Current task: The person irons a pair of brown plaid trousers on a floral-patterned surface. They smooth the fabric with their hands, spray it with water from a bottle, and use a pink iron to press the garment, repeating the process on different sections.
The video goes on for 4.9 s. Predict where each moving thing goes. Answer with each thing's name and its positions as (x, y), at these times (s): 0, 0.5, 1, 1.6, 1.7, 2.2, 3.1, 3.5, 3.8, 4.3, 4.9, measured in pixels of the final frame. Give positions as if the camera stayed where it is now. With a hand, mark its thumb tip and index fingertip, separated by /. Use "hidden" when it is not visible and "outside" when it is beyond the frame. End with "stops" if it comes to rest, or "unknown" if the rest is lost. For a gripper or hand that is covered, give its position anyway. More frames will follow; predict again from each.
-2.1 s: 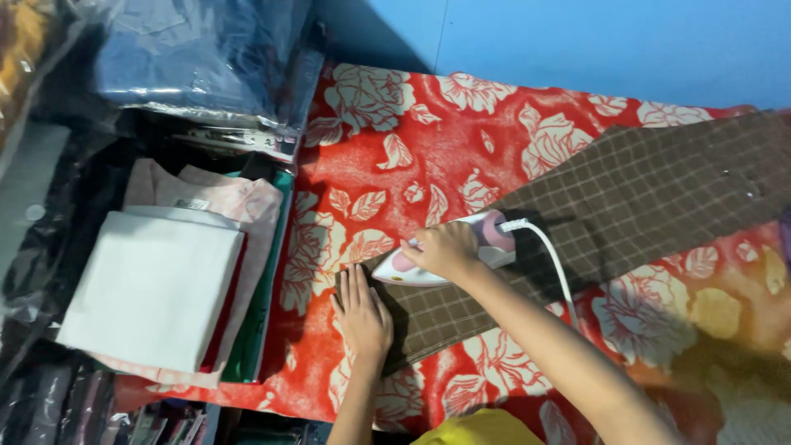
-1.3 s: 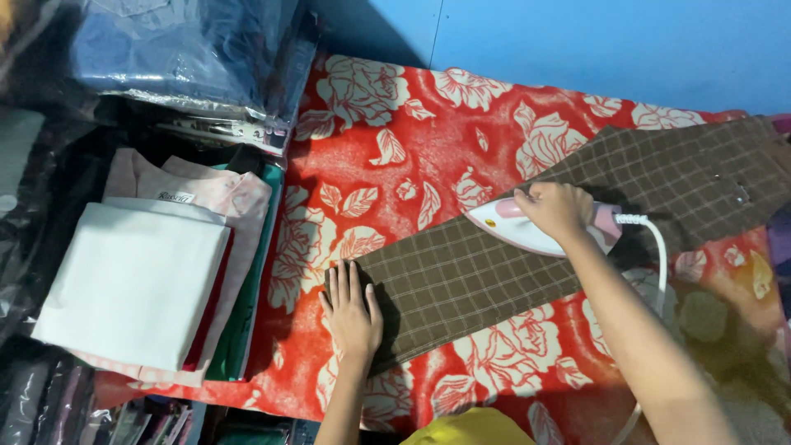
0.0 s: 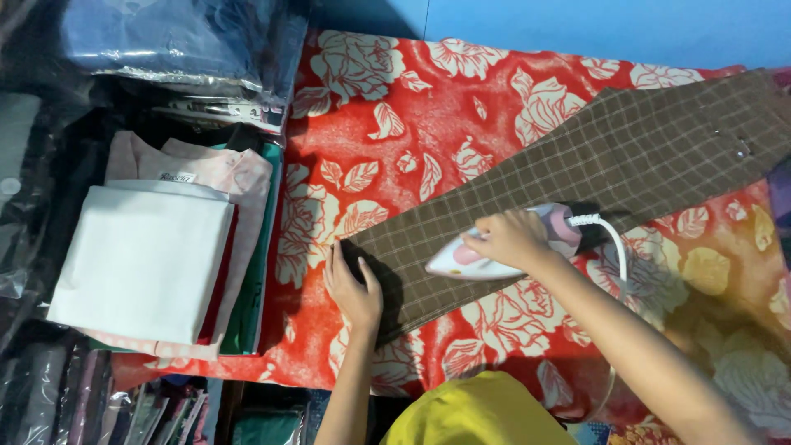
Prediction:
pink and white iron: (509, 244) (596, 269) (619, 327) (573, 287) (537, 242) (416, 188) (417, 184) (420, 180) (421, 180) (431, 209) (448, 223)
brown plaid trousers: (578, 185) (577, 184) (518, 187) (414, 200) stops
left hand: (360, 260)/(336, 241) (366, 270)/(337, 281) (258, 230)/(256, 240) (281, 250)/(256, 228) (353, 257)/(327, 229) (369, 262)/(335, 236) (369, 264)/(334, 237) (369, 263)/(333, 237) (369, 262)/(333, 236) (364, 260)/(332, 234) (357, 260)/(332, 235)
right hand: (463, 243)/(484, 244) (562, 233)/(579, 250) (588, 291)/(605, 302) (546, 284)/(572, 264) (502, 248)/(527, 221) (368, 192)/(389, 168) (367, 195)/(382, 178) (370, 176)/(390, 163) (368, 175)/(389, 159) (396, 232)/(402, 211) (404, 229)/(415, 211)

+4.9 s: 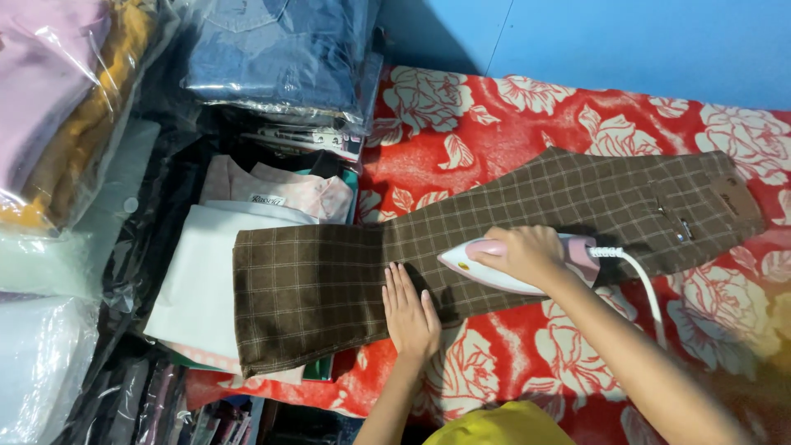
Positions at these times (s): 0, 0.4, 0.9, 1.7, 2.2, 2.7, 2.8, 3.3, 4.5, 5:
pink and white iron: (523, 262) (512, 264) (506, 278) (537, 255) (560, 242) (514, 225) (505, 230) (523, 269) (638, 374) (638, 374)
brown plaid trousers: (497, 237) (497, 237) (497, 237) (497, 237) (497, 237) (497, 237) (497, 237) (497, 237) (497, 237) (484, 254)
left hand: (426, 294)/(401, 267) (411, 296)/(399, 267) (407, 297)/(398, 267) (438, 295)/(413, 264) (439, 297)/(415, 264) (439, 297)/(413, 264) (438, 298)/(412, 264) (422, 295)/(404, 265) (444, 324)/(441, 296) (404, 329)/(425, 292)
right hand: (478, 266)/(487, 247) (464, 271)/(474, 253) (459, 292)/(467, 270) (495, 254)/(503, 238) (511, 218)/(527, 210) (466, 221)/(482, 206) (460, 227)/(472, 209) (485, 295)/(483, 269) (710, 255)/(709, 258) (692, 273)/(715, 289)

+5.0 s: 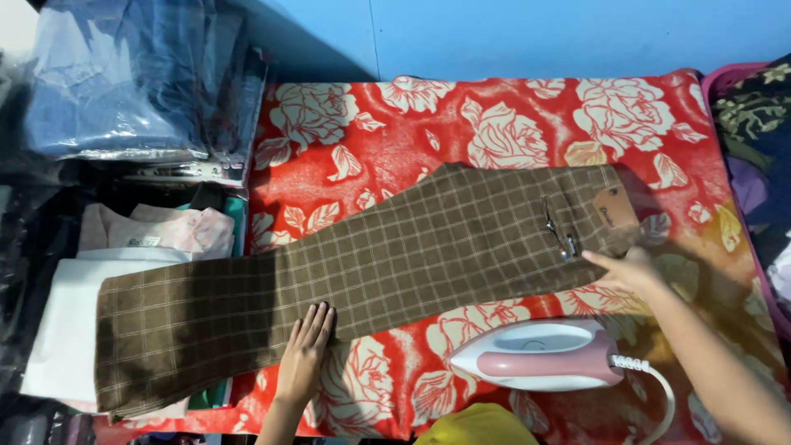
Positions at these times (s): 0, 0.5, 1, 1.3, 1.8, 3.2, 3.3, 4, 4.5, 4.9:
pink and white iron: (541, 356) (540, 360) (501, 263) (504, 262) (502, 269) (451, 229) (462, 228) (494, 259) (497, 220) (499, 241)
left hand: (316, 348)/(329, 309) (396, 285)/(377, 254) (399, 282)/(377, 254) (399, 281)/(378, 253) (417, 293)/(380, 255) (424, 303)/(378, 255) stops
right hand: (583, 250)/(609, 262) (501, 368)/(520, 344) (460, 266)/(483, 252) (462, 265)/(487, 250) (462, 261)/(486, 249) (412, 210)/(438, 203) (420, 200)/(448, 196) (456, 235)/(488, 228) (485, 183)/(500, 194) (485, 203)/(504, 213)

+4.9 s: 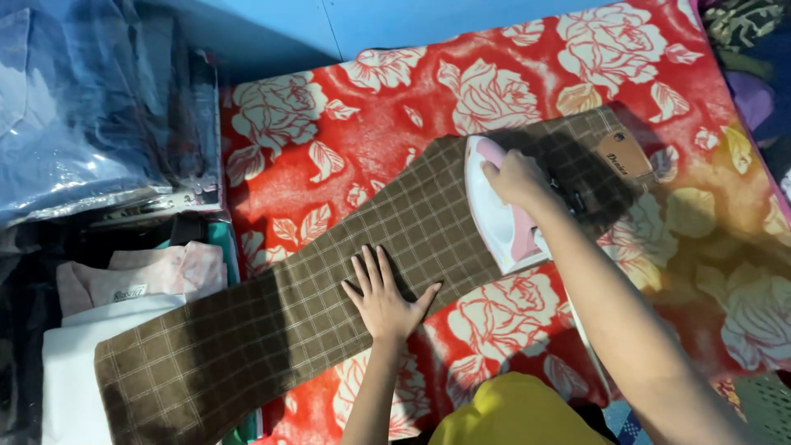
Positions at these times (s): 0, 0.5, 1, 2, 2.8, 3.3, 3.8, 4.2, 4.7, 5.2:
pink and white iron: (506, 205) (533, 271) (540, 219) (507, 258) (604, 316) stops
brown plaid trousers: (386, 253) (386, 253) (386, 253) (386, 253) (383, 254) (521, 200) (543, 184) (602, 155) (570, 157) (477, 204)
left hand: (438, 289)/(379, 247) (435, 287)/(377, 247) (434, 287)/(376, 247) (432, 289)/(376, 249) (418, 314)/(403, 278) (347, 336)/(347, 304) (348, 267)/(349, 255) (462, 197)/(467, 159) (431, 193)/(414, 186) (330, 243)/(317, 251)
right hand: (484, 168)/(506, 173) (507, 240)/(528, 244) (524, 180)/(544, 188) (475, 234)/(494, 237) (602, 172)/(615, 171) (717, 120)/(723, 111) (419, 317)/(430, 268) (464, 264)/(467, 276) (452, 277)/(463, 284) (371, 340)/(376, 342)

